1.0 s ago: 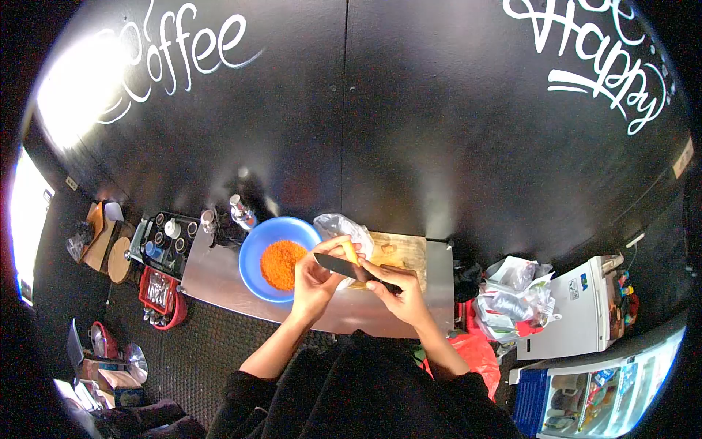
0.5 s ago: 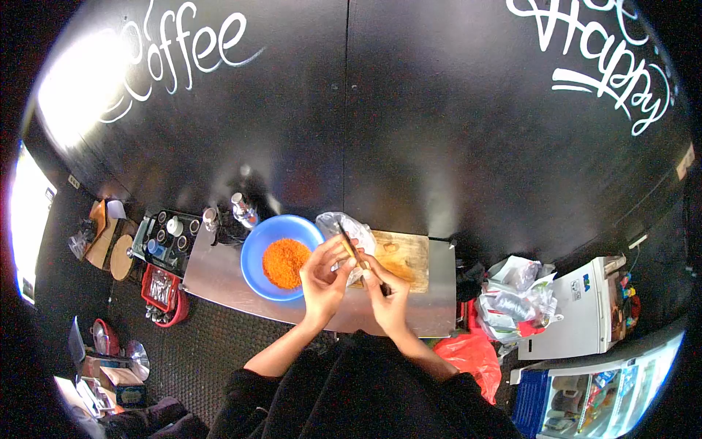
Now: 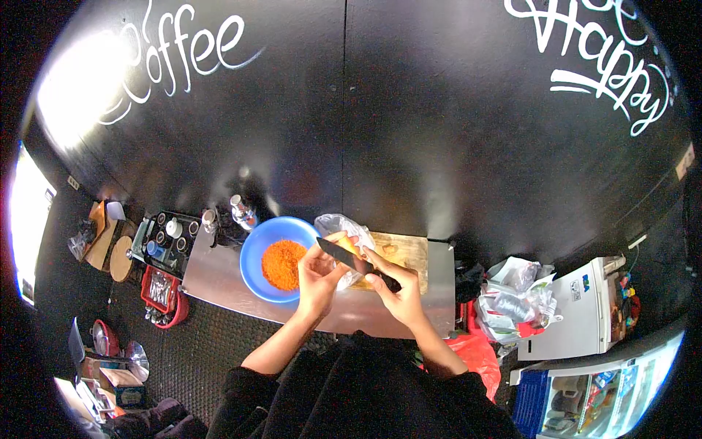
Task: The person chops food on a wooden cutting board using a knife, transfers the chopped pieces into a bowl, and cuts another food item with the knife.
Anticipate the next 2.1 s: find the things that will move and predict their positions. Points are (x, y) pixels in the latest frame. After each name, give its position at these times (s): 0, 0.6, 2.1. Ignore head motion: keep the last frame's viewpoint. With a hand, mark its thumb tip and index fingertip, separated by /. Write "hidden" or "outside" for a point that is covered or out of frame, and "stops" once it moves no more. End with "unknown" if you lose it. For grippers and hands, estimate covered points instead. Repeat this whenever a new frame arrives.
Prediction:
left hand: (353, 261)/(344, 234) (356, 265)/(348, 240) (339, 257)/(329, 232)
right hand: (369, 275)/(370, 249) (364, 275)/(365, 254) (368, 255)/(358, 273)

